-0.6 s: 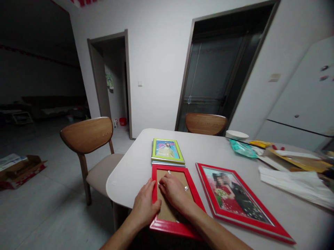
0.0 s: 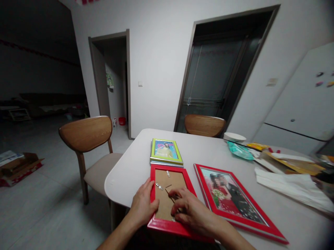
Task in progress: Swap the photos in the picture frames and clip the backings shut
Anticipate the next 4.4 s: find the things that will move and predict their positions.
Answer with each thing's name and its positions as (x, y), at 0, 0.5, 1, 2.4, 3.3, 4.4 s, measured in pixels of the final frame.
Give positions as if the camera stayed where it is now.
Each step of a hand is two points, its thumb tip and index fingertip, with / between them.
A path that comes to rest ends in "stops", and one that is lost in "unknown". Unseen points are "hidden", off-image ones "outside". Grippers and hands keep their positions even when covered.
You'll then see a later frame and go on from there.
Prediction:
smaller red picture frame: (173, 199) (172, 199) (172, 200) (177, 198) (187, 193) (181, 198)
brown backing board with clips and stand: (171, 197) (170, 197) (169, 198) (139, 185) (128, 185) (128, 185)
purple wedding photo with cream paper backing: hidden hidden hidden (176, 196) (176, 182) (151, 190)
left hand: (155, 198)/(154, 181) (156, 199)/(155, 181) (155, 199)/(155, 181) (130, 178)/(127, 171) (192, 213)/(193, 183) (136, 200)/(137, 188)
right hand: (179, 217)/(172, 217) (170, 186)/(168, 185) (169, 177)/(167, 172) (189, 190)/(188, 180) (192, 172)/(194, 158) (186, 187)/(182, 178)

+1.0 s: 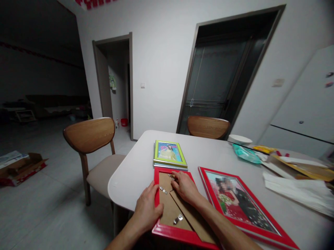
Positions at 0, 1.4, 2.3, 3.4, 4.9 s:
smaller red picture frame: (177, 205) (184, 204) (195, 199) (187, 204) (189, 205)
brown backing board with clips and stand: (176, 204) (145, 189) (134, 190) stops
purple wedding photo with cream paper backing: hidden (181, 201) (181, 186) (156, 193) (190, 199)
left hand: (160, 203)/(159, 184) (134, 181)/(131, 173) (200, 220)/(201, 188) (141, 204)/(141, 191) (169, 216)/(168, 193)
right hand: (173, 180)/(171, 175) (195, 195)/(194, 185) (199, 177)/(200, 161) (192, 191)/(188, 182) (202, 187)/(197, 175)

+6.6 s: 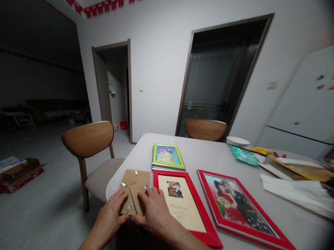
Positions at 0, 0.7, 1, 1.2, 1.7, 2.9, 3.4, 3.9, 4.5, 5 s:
smaller red picture frame: (181, 205) (181, 205) (176, 202) (175, 202) (175, 204) (175, 200) (175, 201) (175, 202) (175, 206) (176, 206)
brown backing board with clips and stand: (135, 191) (177, 201) (177, 201) (175, 200) (175, 202) (175, 198) (175, 199) (172, 200) (172, 203) (175, 203)
left hand: (124, 214)/(127, 196) (175, 229)/(175, 209) (173, 226)/(174, 211) (179, 238)/(174, 209) (178, 245)/(171, 222) (177, 240)/(169, 222) (177, 242)/(169, 224) (173, 243)/(167, 227) (174, 246)/(169, 218) outside/(180, 225)
right hand: (135, 215)/(140, 200) (197, 221)/(187, 206) (189, 218)/(183, 205) (188, 216)/(181, 204) (185, 199)/(181, 196) (182, 228)/(175, 228) (181, 224)/(172, 217) (165, 195)/(161, 197) (170, 176)/(171, 179) (179, 174)/(176, 177)

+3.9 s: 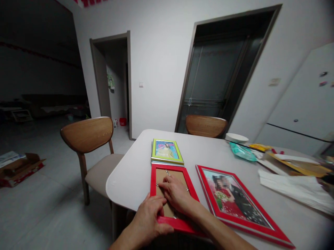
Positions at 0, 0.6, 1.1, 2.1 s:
smaller red picture frame: (174, 197) (174, 200) (176, 200) (214, 183)
left hand: (171, 235)/(166, 220) (173, 238)/(168, 212) (182, 242)/(179, 218) (206, 199)/(189, 169)
right hand: (164, 189)/(161, 191) (169, 172)/(170, 174) (178, 170)/(176, 172) (227, 183)/(220, 174)

